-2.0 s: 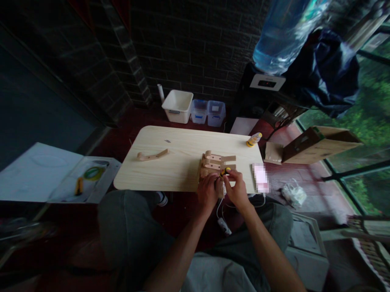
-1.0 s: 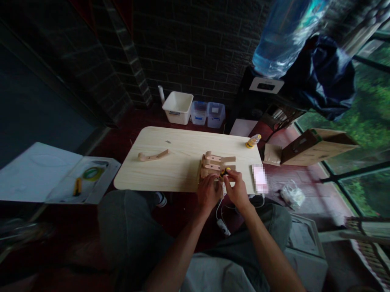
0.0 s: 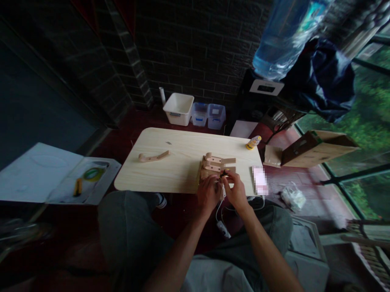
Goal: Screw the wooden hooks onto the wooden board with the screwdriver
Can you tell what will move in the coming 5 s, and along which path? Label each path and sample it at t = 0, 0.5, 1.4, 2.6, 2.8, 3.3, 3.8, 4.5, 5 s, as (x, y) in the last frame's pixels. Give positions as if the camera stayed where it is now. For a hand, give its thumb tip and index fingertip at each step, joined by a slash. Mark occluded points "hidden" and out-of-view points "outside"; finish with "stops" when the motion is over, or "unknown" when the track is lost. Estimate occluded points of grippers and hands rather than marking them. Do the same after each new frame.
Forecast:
left hand: (219, 183)/(220, 179) (218, 184)/(220, 179) (216, 191)/(221, 184) (221, 196)/(224, 184) stops

